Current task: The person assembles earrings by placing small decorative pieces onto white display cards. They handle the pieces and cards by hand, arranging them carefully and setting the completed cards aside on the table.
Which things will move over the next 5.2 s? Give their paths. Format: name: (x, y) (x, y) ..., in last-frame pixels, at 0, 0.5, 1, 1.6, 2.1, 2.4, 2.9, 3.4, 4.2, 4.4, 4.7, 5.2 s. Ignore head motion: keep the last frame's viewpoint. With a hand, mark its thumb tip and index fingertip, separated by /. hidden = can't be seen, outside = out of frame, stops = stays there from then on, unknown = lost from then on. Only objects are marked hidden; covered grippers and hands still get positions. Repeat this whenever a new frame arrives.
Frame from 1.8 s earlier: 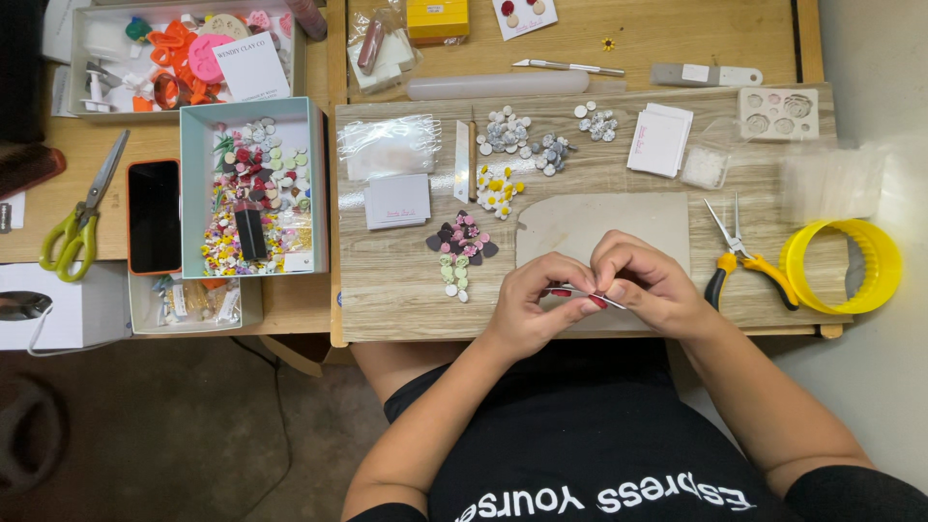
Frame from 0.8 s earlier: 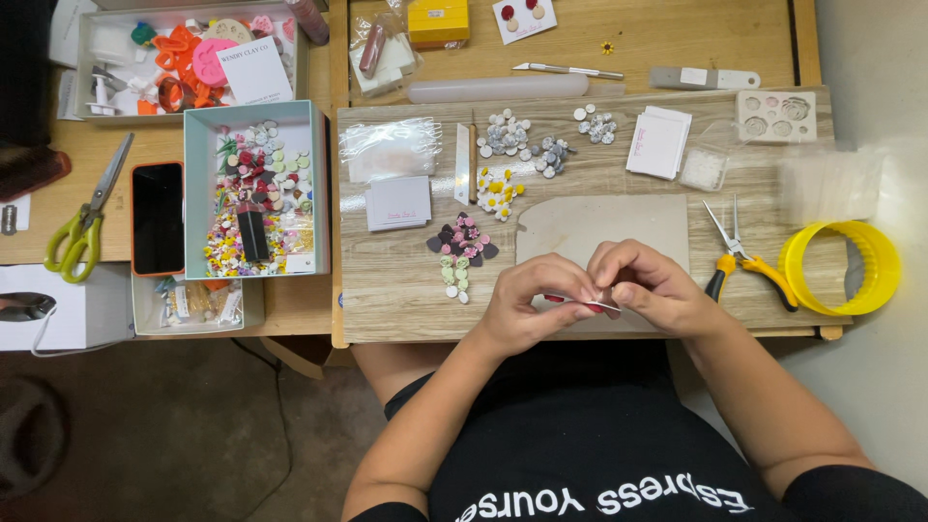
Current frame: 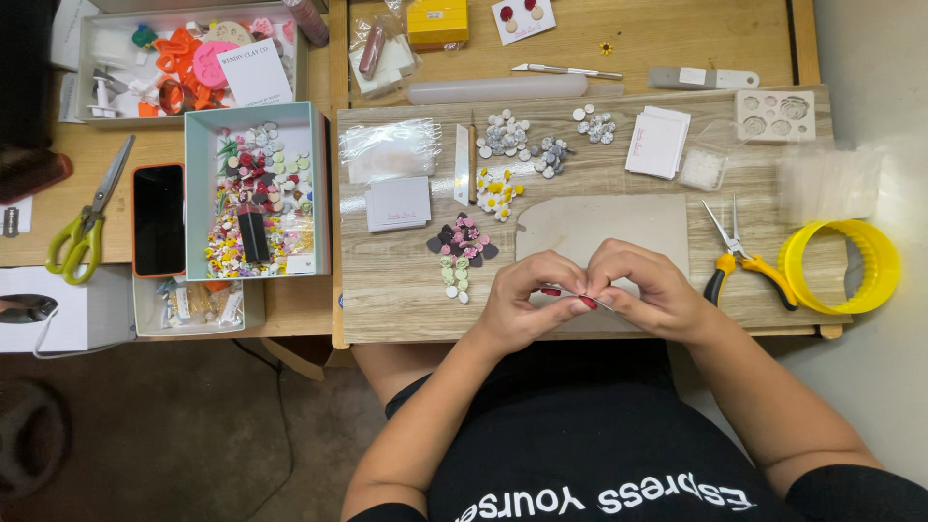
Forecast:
white card with red earrings: (571, 294) (550, 261) (549, 179) (540, 10) (532, 24) (528, 23) (527, 15) stops
left hand: (593, 305)/(585, 291) (562, 262)/(552, 244) (521, 172)/(521, 156) outside (508, 28)/(505, 28) (505, 32)/(502, 28) (507, 25)/(496, 19) (534, 118)/(535, 114) (532, 271)/(536, 266) (530, 267)/(534, 263) (541, 265)/(544, 260) (550, 264)/(554, 261)
right hand: (597, 292)/(590, 294) (585, 264)/(581, 252) (583, 172)/(584, 161) (566, 1)/outside (554, 29)/(558, 22) (555, 36)/(557, 28) (559, 24)/(564, 9) (554, 121)/(552, 109) (567, 254)/(566, 250) (561, 254)/(562, 249) (565, 253)/(564, 247) (579, 250)/(575, 243)

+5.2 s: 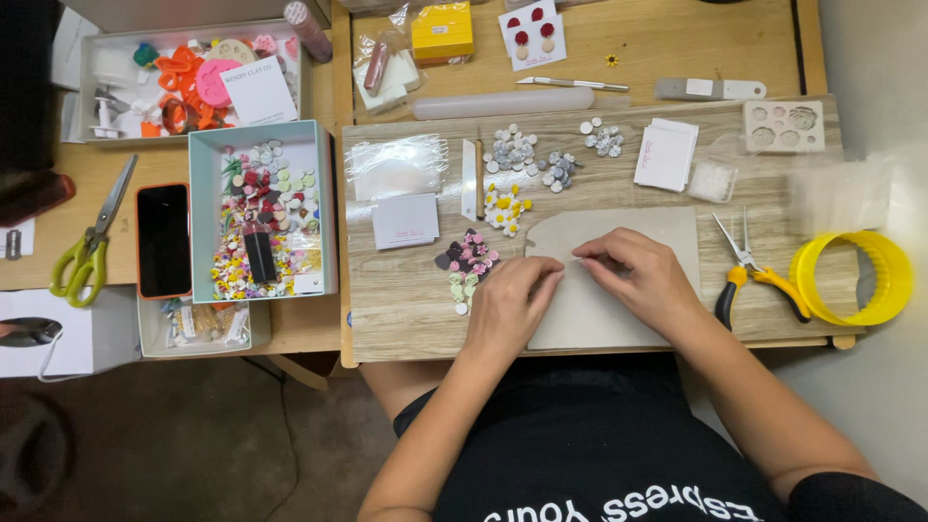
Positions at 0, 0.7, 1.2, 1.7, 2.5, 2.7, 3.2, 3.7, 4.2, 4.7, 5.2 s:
white display card with pink logo: (666, 155) (666, 155) (667, 159) (664, 162) (598, 253) (568, 285) (564, 297) (574, 296) (579, 283) (586, 278) (543, 258)
left hand: (556, 275)/(560, 271) (579, 276)/(586, 274) (591, 268)/(595, 267) (591, 270)/(594, 269) (525, 248)/(574, 271) (541, 266)/(558, 279) (553, 291)/(553, 272) (560, 291)/(565, 280) (560, 282)/(557, 272) (564, 272)/(563, 268) (516, 256)/(513, 249)
right hand: (585, 259)/(581, 253) (657, 193)/(659, 182) (654, 196)/(653, 168) (650, 195)/(646, 179) (627, 266)/(620, 261) (602, 301)/(594, 295) (588, 310)/(579, 294) (585, 295)/(581, 273) (597, 280)/(596, 276) (606, 270)/(607, 273) (587, 263)/(578, 259)

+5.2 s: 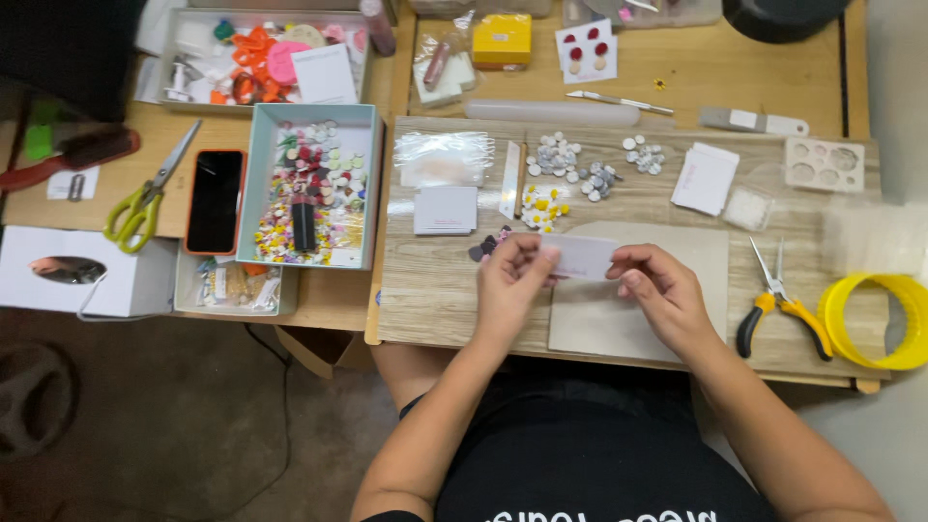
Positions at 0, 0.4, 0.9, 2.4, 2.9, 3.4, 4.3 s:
white display card with pink logo: (577, 258) (478, 233) (443, 250) (649, 244) (647, 248) (647, 249) (642, 257)
pale green and white earring: (488, 292) (488, 292) (488, 292) (647, 273) (640, 262) (637, 260) (633, 256)
left hand: (552, 252)/(550, 246) (453, 233)/(451, 228) (420, 252)/(419, 246) (617, 243)/(622, 225) (616, 249)/(623, 230) (617, 252)/(626, 233) (620, 254)/(627, 239)
right hand: (620, 268)/(611, 264) (514, 286)/(511, 277) (495, 295)/(496, 286) (657, 275)/(651, 268) (652, 262)/(648, 257) (652, 256)/(652, 250) (646, 251)/(651, 244)

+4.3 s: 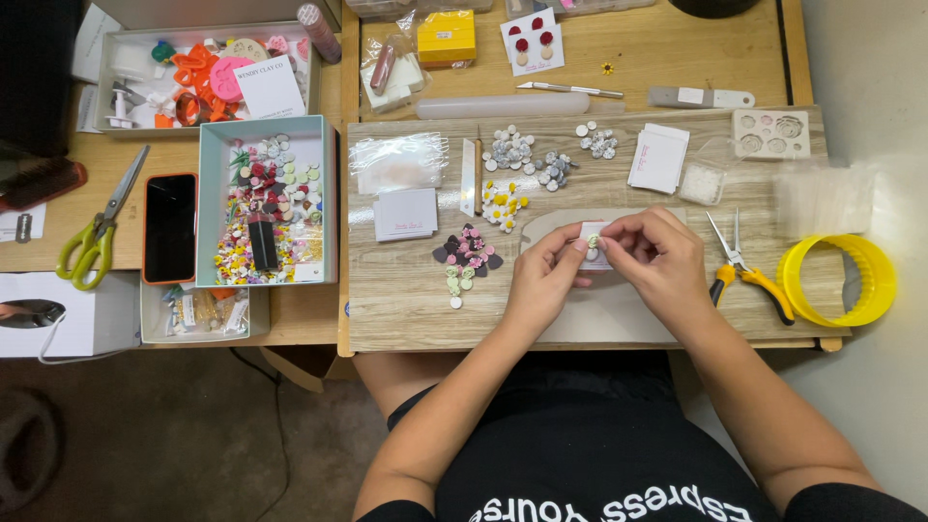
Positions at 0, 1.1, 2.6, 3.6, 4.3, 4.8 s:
white display card with pink logo: (603, 244) (592, 235) (583, 233) (603, 244) (602, 249) (603, 252)
pale green and white earring: (592, 245) (573, 235) (563, 233) (584, 242) stops
left hand: (580, 243)/(587, 228) (561, 236)/(564, 223) (561, 238)/(558, 224) (581, 245)/(574, 232) stops
right hand: (604, 239)/(607, 231) (580, 275)/(577, 256) (586, 244)/(590, 236) (712, 191)/(718, 188) (698, 198)/(707, 197) (696, 198)/(706, 196)

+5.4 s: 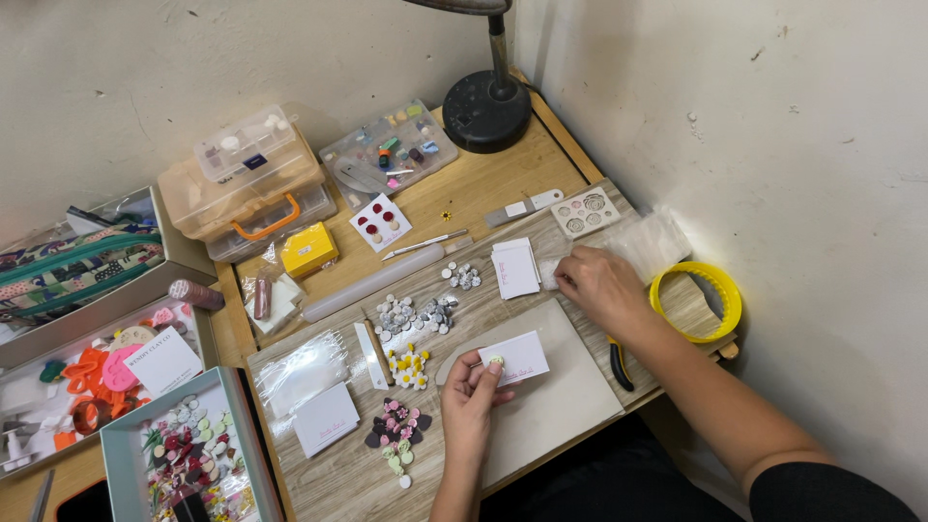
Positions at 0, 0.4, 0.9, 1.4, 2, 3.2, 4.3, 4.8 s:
white display card with pink logo: (515, 358) (515, 358) (514, 359) (514, 360) (515, 362) (503, 361) (509, 388) (514, 392)
pale green and white earring: (496, 361) (496, 360) (496, 362) (497, 362) (498, 364) (486, 363) (486, 401) (490, 403)
left hand: (494, 367)/(488, 356) (495, 367)/(489, 356) (494, 367)/(488, 356) (495, 368)/(489, 356) (496, 369)/(488, 359) (484, 367)/(481, 357) (491, 400)/(482, 389) (494, 405)/(487, 393)
right hand: (559, 278)/(565, 275) (558, 279)/(564, 276) (552, 280)/(555, 275) (555, 282)/(559, 278) (559, 278)/(561, 274) (515, 318)/(507, 315) (495, 382)/(470, 345) (497, 386)/(472, 354)

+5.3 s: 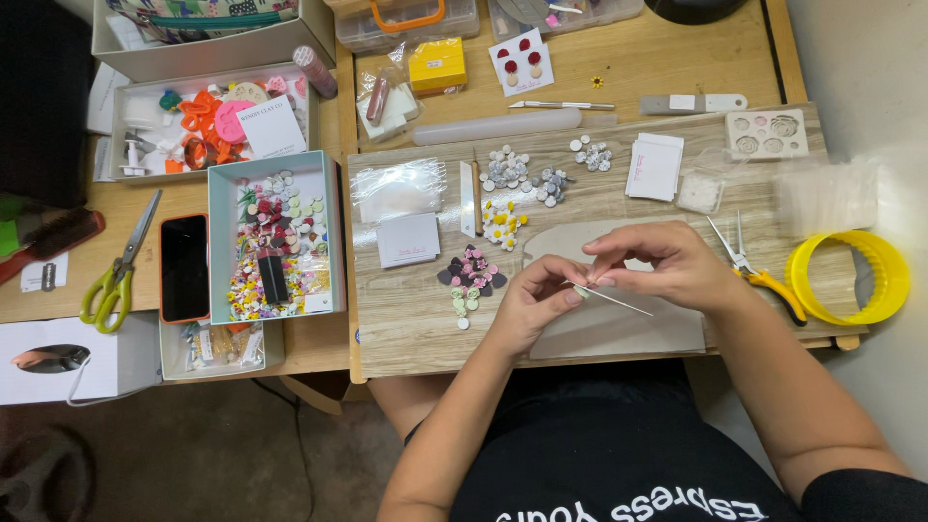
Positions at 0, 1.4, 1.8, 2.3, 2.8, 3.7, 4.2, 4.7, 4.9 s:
right hand: (599, 281)/(586, 250) (665, 206)/(662, 201) (700, 198)/(696, 190) (688, 196)/(688, 189) (685, 200)/(696, 197) (591, 262)/(589, 261) (586, 276)/(582, 277) (588, 282)/(587, 285) (587, 287)/(584, 289)

